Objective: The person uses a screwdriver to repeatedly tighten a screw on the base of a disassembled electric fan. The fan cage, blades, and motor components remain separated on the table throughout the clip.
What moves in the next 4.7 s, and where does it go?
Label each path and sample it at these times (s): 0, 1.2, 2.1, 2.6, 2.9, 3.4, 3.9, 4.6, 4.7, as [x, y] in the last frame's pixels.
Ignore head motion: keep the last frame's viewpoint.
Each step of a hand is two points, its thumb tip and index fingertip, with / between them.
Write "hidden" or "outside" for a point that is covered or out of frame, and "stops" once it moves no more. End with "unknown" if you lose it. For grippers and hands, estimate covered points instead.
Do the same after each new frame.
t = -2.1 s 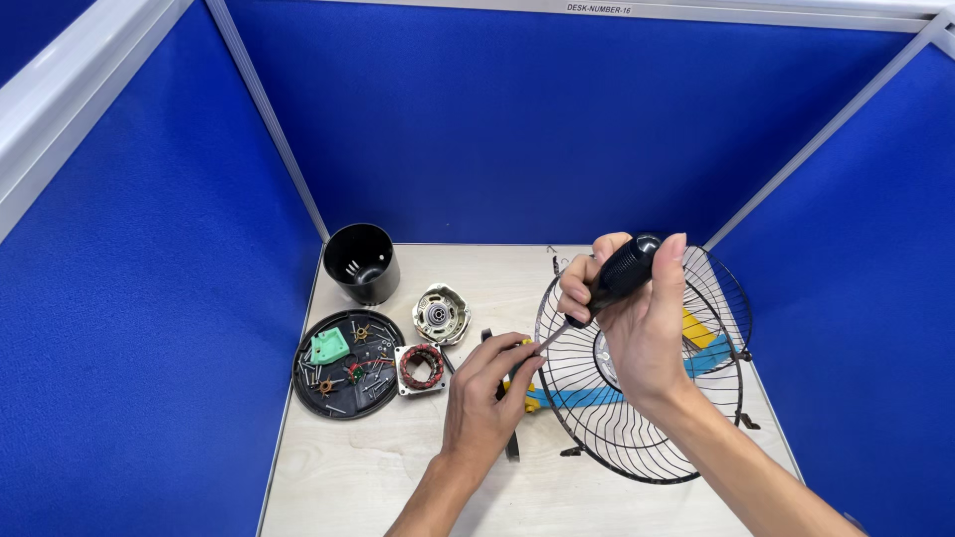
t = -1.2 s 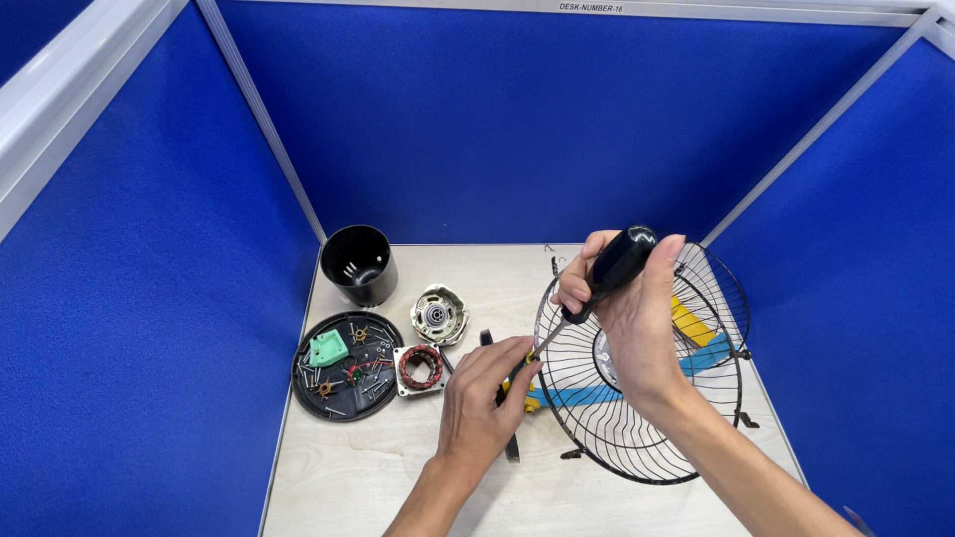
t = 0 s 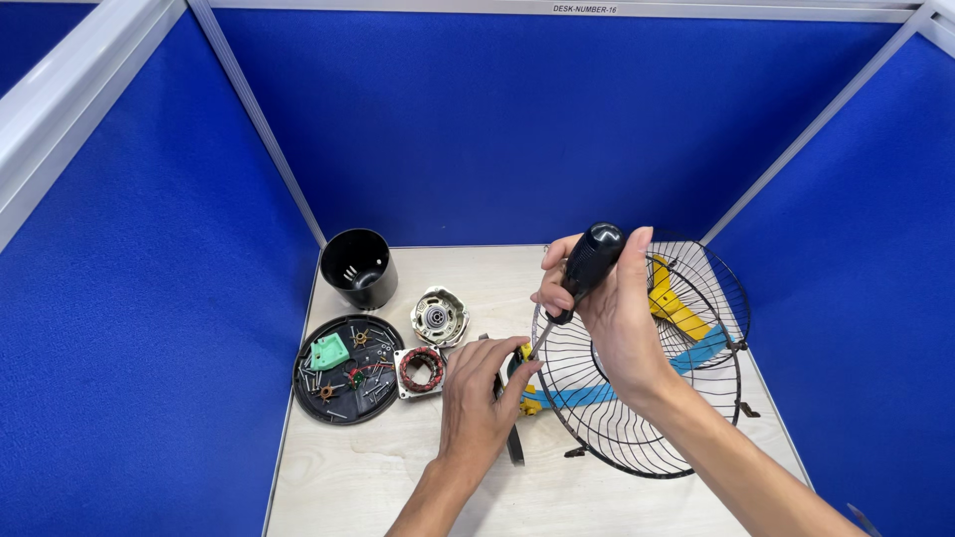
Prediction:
right hand: [652, 231]/[552, 272] [671, 223]/[570, 275] [647, 242]/[562, 280] [648, 229]/[564, 265] [667, 216]/[580, 262] [656, 228]/[575, 268] [666, 221]/[583, 265] [658, 226]/[574, 275] [654, 226]/[570, 279]

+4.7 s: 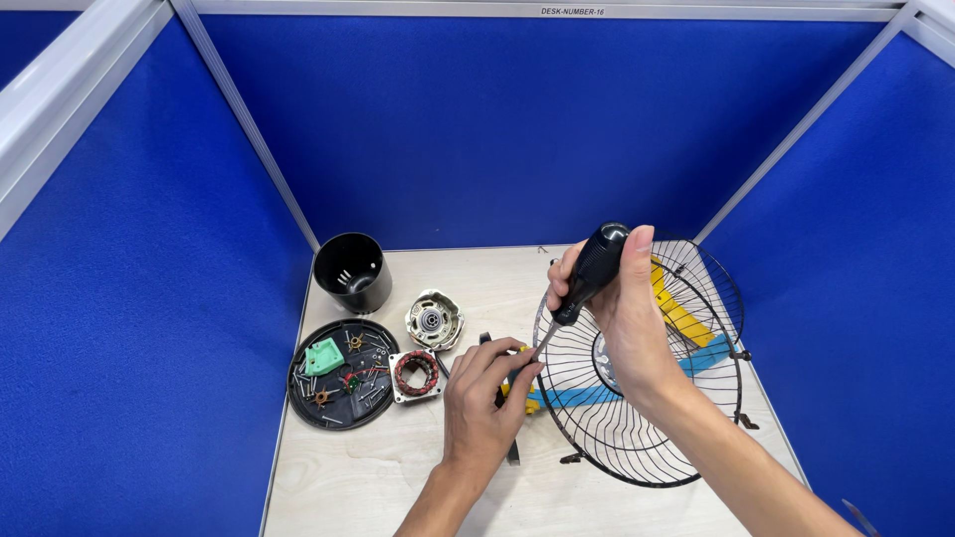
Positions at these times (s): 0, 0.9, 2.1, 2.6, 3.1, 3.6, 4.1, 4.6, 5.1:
right hand: [656, 231]/[571, 283] [652, 242]/[561, 308] [662, 242]/[571, 287] [669, 226]/[554, 275] [668, 218]/[584, 280] [666, 224]/[583, 296] [673, 222]/[592, 289] [705, 233]/[598, 285] [668, 229]/[591, 272]

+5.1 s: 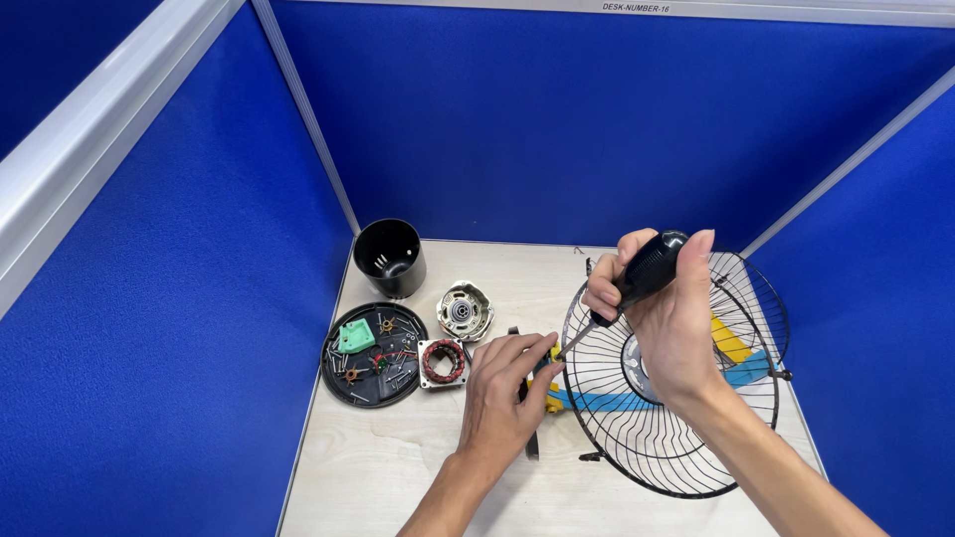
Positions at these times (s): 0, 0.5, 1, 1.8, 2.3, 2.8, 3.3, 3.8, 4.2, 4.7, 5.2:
right hand: [713, 231]/[627, 270] [699, 238]/[603, 271] [708, 228]/[620, 251] [717, 226]/[620, 263] [729, 220]/[627, 254] [729, 223]/[639, 266] [726, 226]/[613, 272] [734, 232]/[638, 267] [719, 227]/[617, 266] [724, 219]/[620, 264] [721, 221]/[636, 264]

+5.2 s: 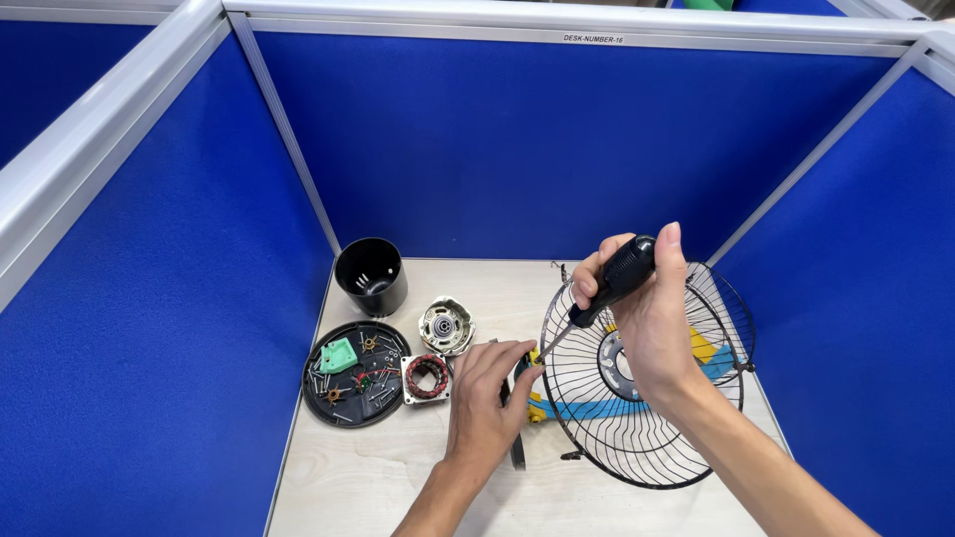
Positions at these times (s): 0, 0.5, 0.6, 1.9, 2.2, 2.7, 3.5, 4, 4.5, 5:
right hand: [679, 225]/[607, 268] [686, 223]/[594, 269] [676, 223]/[600, 268] [660, 231]/[590, 273] [667, 230]/[565, 275] [668, 229]/[583, 275] [673, 226]/[577, 283] [665, 235]/[579, 288] [677, 229]/[582, 291] [663, 235]/[582, 280]

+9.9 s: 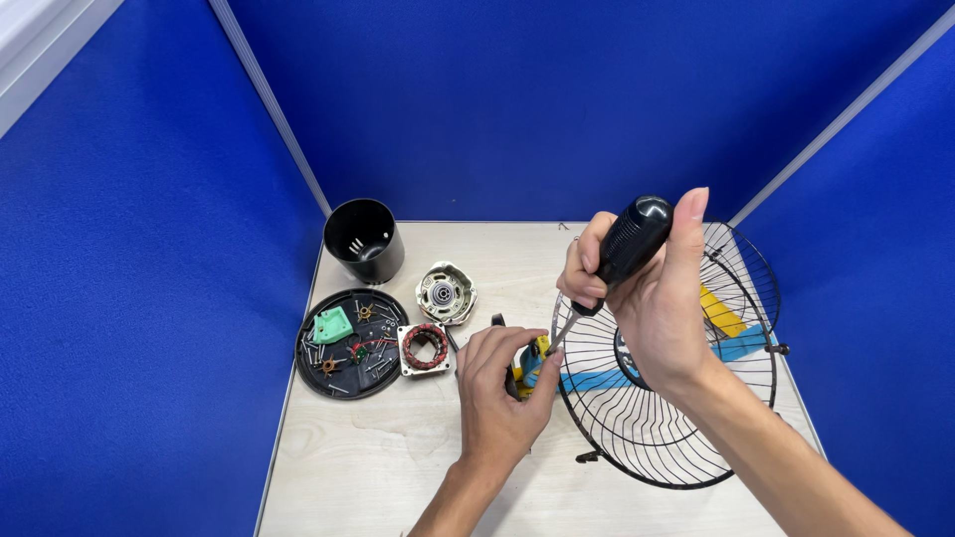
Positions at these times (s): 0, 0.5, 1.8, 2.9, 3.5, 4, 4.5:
black-handled screwdriver: [615, 263] [613, 269] [621, 273] [625, 272] [555, 319] stops
right hand: [714, 195]/[606, 276] [712, 212]/[594, 278] [724, 214]/[610, 285] [764, 215]/[610, 289] [525, 362]/[581, 357] [537, 359]/[567, 353] [549, 359]/[578, 344]

